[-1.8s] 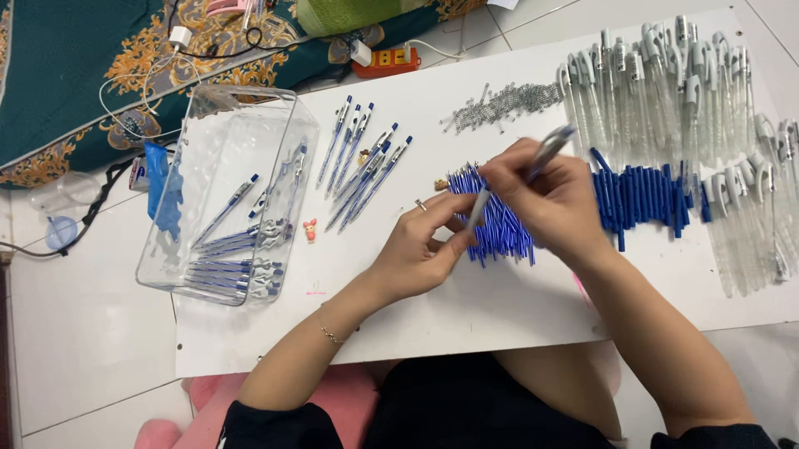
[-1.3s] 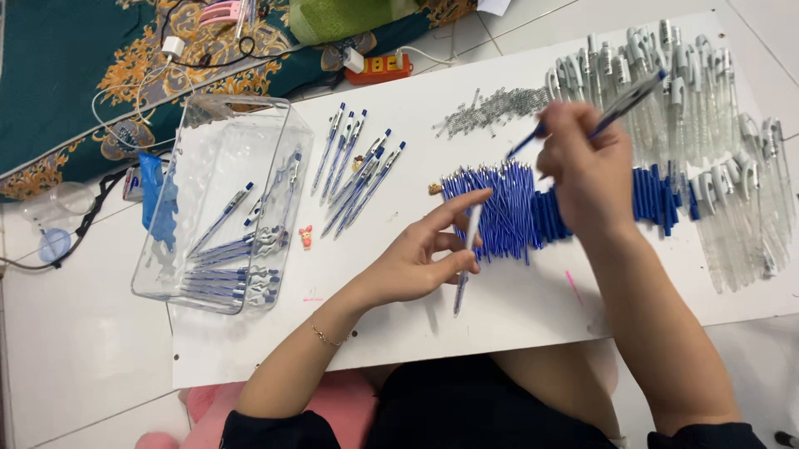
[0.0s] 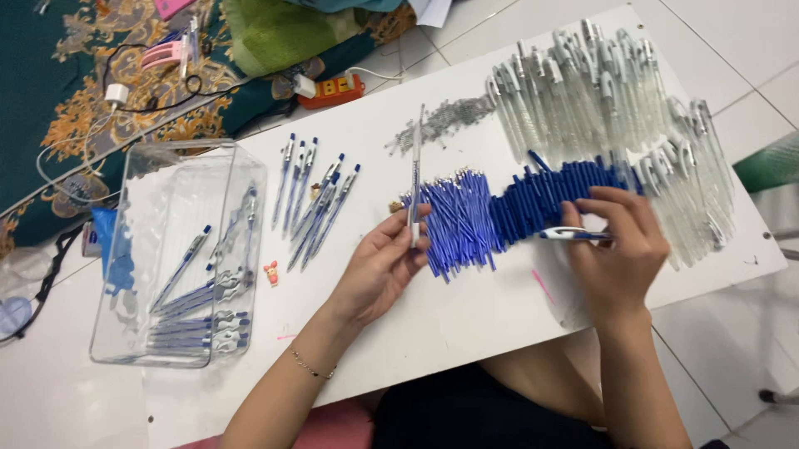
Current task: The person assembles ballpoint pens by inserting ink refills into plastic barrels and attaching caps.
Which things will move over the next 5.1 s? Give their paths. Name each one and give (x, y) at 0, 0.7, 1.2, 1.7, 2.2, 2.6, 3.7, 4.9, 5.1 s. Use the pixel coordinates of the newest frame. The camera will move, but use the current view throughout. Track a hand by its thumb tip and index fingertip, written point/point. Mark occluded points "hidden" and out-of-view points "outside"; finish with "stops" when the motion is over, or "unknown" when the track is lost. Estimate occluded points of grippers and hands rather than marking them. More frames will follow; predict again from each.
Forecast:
blue and white ballpoint pen: (587, 236) (648, 209) (502, 225) (383, 130) (427, 61) (724, 119) (719, 253) (500, 322) (557, 285)
clear pen barrel with white clip: (416, 177) (574, 159) (492, 186) (380, 111) (538, 105) (742, 97) hidden hidden hidden
clear pen barrel with white clip: (312, 224) (312, 224) (312, 224) (312, 224) (312, 224) (326, 218) (376, 196) (443, 247) (424, 242)
blue ink refill: hidden (473, 251) (448, 249) hidden hidden hidden hidden hidden hidden
left hand: (413, 231)/(428, 207) (452, 271)/(478, 275) (450, 267)/(448, 275) (398, 233)/(397, 257) (389, 217)/(379, 227) (343, 210)/(334, 205) (380, 211)/(380, 192) (438, 254)/(451, 232) (420, 253)/(434, 233)
right hand: (570, 202)/(580, 204) (565, 150)/(532, 160) (457, 204)/(459, 209) (400, 141)/(421, 142) (458, 90)/(454, 91) (677, 86)/(676, 59) (713, 216)/(713, 207) (456, 272)/(447, 270) (504, 238)/(494, 238)

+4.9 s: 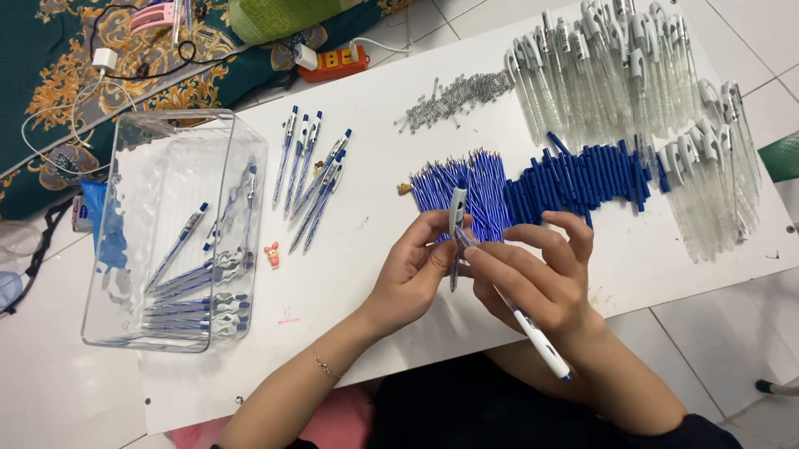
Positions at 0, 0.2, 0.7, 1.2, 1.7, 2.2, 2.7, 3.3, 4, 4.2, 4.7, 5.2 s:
blue and white ballpoint pen: (518, 314) (581, 278) (549, 289) (595, 227) (596, 168) (587, 239) (649, 253) (556, 281) (417, 88) (428, 60) (787, 210) (623, 137)
clear pen barrel with white clip: (457, 233) (438, 227) (448, 235) (485, 250) (463, 233) (467, 249) (549, 233) (553, 238) (662, 168) (696, 147) (786, 89) hidden
left hand: (452, 241)/(467, 217) (434, 239)/(450, 218) (446, 245)/(465, 221) (458, 260)/(485, 244) (452, 249)/(478, 231) (460, 253)/(447, 221) (479, 262)/(500, 279) (472, 262)/(487, 268) (451, 236)/(425, 257) (413, 214)/(400, 233) (345, 189)/(327, 175) (346, 189)/(336, 181)
right hand: (472, 260)/(463, 258) (526, 226)/(515, 226) (495, 261)/(476, 254) (509, 218)/(508, 217) (566, 172)/(579, 167) (543, 227)/(530, 197) (592, 214)/(575, 210) (511, 220)/(514, 221) (450, 100)/(454, 90) (463, 78)/(475, 84) (763, 129)/(764, 115) (637, 105)/(629, 88)

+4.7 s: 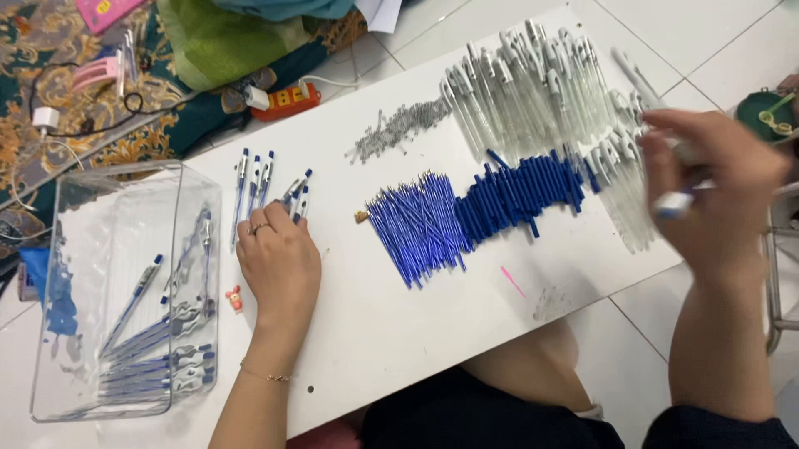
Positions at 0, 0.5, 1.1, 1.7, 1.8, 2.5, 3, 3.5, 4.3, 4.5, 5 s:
blue and white ballpoint pen: (680, 200) (548, 148) (696, 131) (484, 294) (484, 296) (521, 218) (534, 271) (517, 290) (603, 274) (534, 179) (494, 195)
clear pen barrel with white clip: hidden hidden (338, 212) (398, 265) (400, 266) (440, 273) (438, 291) (428, 283) (407, 271) (402, 269) (419, 256)
dark blue pen plunger: hidden hidden hidden hidden hidden (462, 255) (460, 281) (451, 275) (511, 240) hidden hidden
left hand: (300, 224)/(279, 213) (299, 224)/(288, 218) (347, 235)/(343, 203) (396, 266)/(411, 230) (399, 267)/(415, 232) (423, 282)/(453, 260) (424, 291)/(454, 292) (436, 296)/(451, 267) (405, 283)/(435, 260) (411, 277)/(420, 251) (374, 244)/(371, 245)
right hand: (648, 132)/(648, 121) (553, 118)/(544, 105) (648, 122)/(611, 124) (439, 283)/(438, 276) (437, 283)/(436, 275) (468, 235)/(459, 240) (470, 266)/(462, 272) (455, 271)/(456, 267) (544, 224)/(546, 241) (515, 191)/(553, 202) (469, 208)/(451, 191)

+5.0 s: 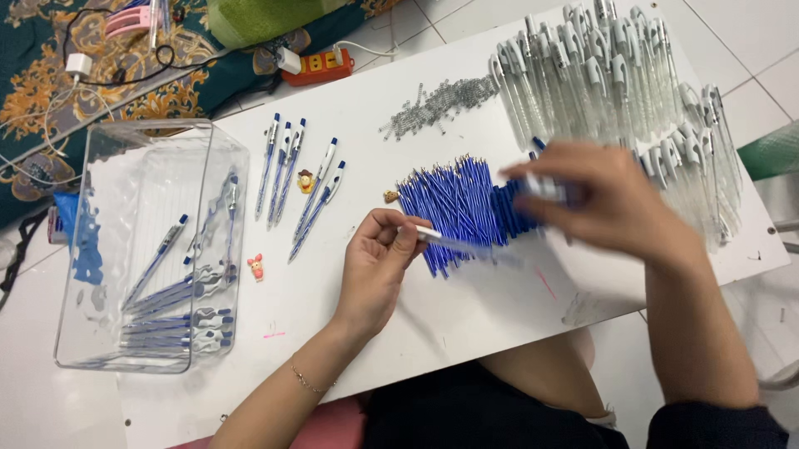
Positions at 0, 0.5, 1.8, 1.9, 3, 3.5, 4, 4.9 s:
blue and white ballpoint pen: (549, 190) (624, 173) (425, 81) (450, 78) (693, 261) (664, 326) (524, 326) (611, 273)
clear pen barrel with white clip: (459, 246) (517, 173) hidden hidden hidden hidden hidden hidden
clear pen barrel with white clip: (316, 185) (316, 185) (316, 185) (316, 185) hidden (450, 252) (453, 259) (477, 272)
dark blue pen plunger: hidden hidden hidden hidden hidden hidden (461, 222) (510, 259)
left hand: (411, 228)/(406, 228) (446, 252)/(463, 246) (433, 246)/(412, 267) (434, 247)/(415, 265) (320, 211)/(315, 207) (449, 261)/(473, 243) (446, 263)/(473, 241) (458, 283)/(487, 273)
right hand: (519, 200)/(501, 180) (533, 150)/(532, 145) (430, 92)/(456, 115) (449, 87)/(474, 116) (680, 225)/(700, 198) (617, 303)/(592, 284) (469, 281)/(469, 279) (526, 237)/(516, 246)

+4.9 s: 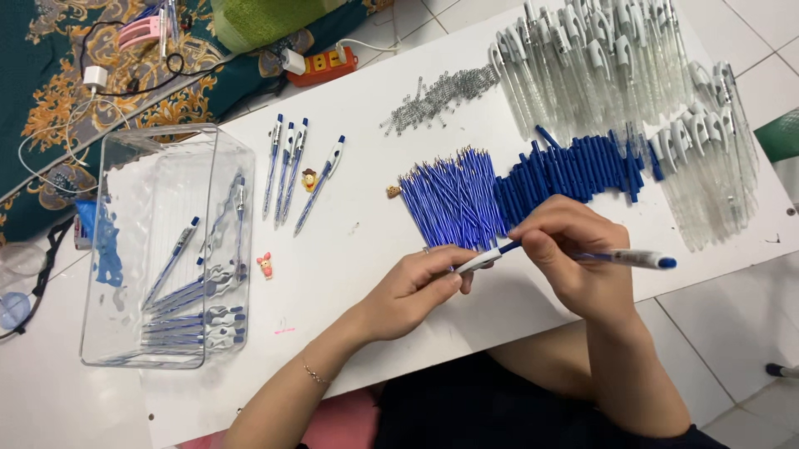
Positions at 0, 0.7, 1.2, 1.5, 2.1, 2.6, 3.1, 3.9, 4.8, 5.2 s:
blue and white ballpoint pen: (612, 258) (711, 211) (609, 154) (571, 326) (738, 161) (545, 202) (415, 73) (779, 251) (774, 264) (546, 304)
clear pen barrel with white clip: (477, 262) (466, 260) (449, 284) (482, 248) (633, 134) (529, 212) (441, 91) outside hidden hidden
clear pen barrel with white clip: (320, 186) (320, 186) (320, 186) (320, 186) (320, 186) (320, 186) (320, 186) (320, 186) (348, 158) (441, 233)
dark blue pen plunger: (509, 247) (600, 202) hidden hidden hidden hidden hidden hidden hidden hidden
dark blue pen plunger: hidden hidden hidden hidden hidden hidden hidden hidden (337, 126) (430, 188)
blue ink refill: hidden hidden hidden hidden (488, 239) (463, 249) hidden hidden hidden hidden
left hand: (458, 272)/(487, 262) (451, 266)/(480, 239) (442, 248)/(451, 234) (420, 231)/(412, 232) (467, 266)/(485, 274) (462, 273)/(463, 272) (416, 238)/(409, 266) (334, 188)/(327, 191) (355, 200)/(347, 169) (447, 259)/(459, 227)
right hand: (524, 225)/(515, 234) (632, 163)/(611, 171) (593, 128)/(580, 121) (494, 310)/(502, 258) (673, 105)/(640, 115) (473, 214)/(481, 227) (425, 102)/(451, 107) (768, 193)/(762, 177) (786, 214)/(770, 186) (494, 305)/(490, 275)

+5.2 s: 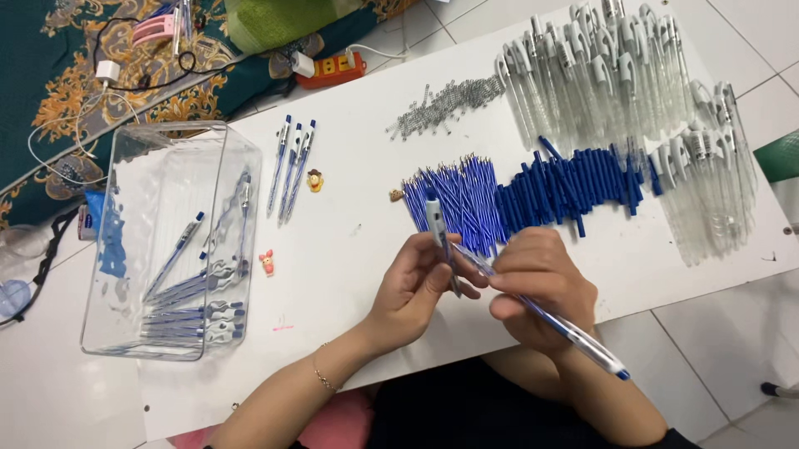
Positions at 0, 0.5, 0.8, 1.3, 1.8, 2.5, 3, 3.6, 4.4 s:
blue and white ballpoint pen: (543, 314) (541, 314) (542, 322) (593, 267) (640, 272) (593, 160) (570, 319) (740, 205) (428, 94)
clear pen barrel with white clip: (442, 239) (452, 247) (462, 245) (501, 265) (501, 298) (457, 266) (477, 260) (622, 165) (439, 71)
dark blue pen plunger: (432, 195) (449, 203) (466, 203) (527, 246) (551, 268) hidden hidden hidden hidden
left hand: (446, 266)/(460, 235) (453, 272)/(468, 246) (459, 274)/(474, 251) (466, 290)/(488, 271) (471, 310)/(506, 317) (456, 271)/(464, 244) (449, 255)/(446, 237) (456, 264)/(475, 271) (411, 244)/(405, 263)
right hand: (491, 313)/(489, 284) (484, 304)/(486, 285) (482, 295)/(490, 282) (530, 244)/(518, 243) (568, 253)/(548, 259) (569, 160)/(608, 193) (495, 281)/(490, 263) (694, 122)/(655, 121) (461, 97)/(471, 94)

